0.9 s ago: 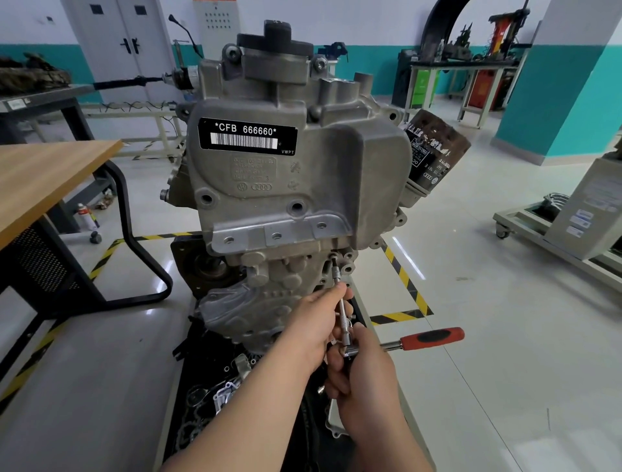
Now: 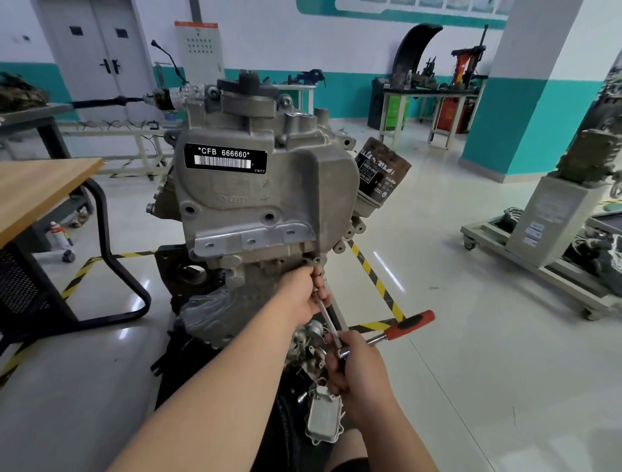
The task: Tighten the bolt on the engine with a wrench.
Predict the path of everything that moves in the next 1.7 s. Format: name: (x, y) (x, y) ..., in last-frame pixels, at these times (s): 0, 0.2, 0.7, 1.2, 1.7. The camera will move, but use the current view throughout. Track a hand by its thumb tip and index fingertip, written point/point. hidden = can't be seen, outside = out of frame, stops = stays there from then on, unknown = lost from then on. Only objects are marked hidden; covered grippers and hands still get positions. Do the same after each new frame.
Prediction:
red-handled ratchet wrench with extension: (374, 341) (365, 340) (352, 389) (282, 417) (172, 471)
left hand: (313, 268)/(321, 272) (305, 278)/(313, 285) (289, 346)/(307, 363) (225, 417)/(219, 428) (169, 422)/(161, 432)
right hand: (337, 334)/(321, 345) (330, 338)/(314, 353) (322, 399)/(315, 420) (214, 444)/(228, 430) outside

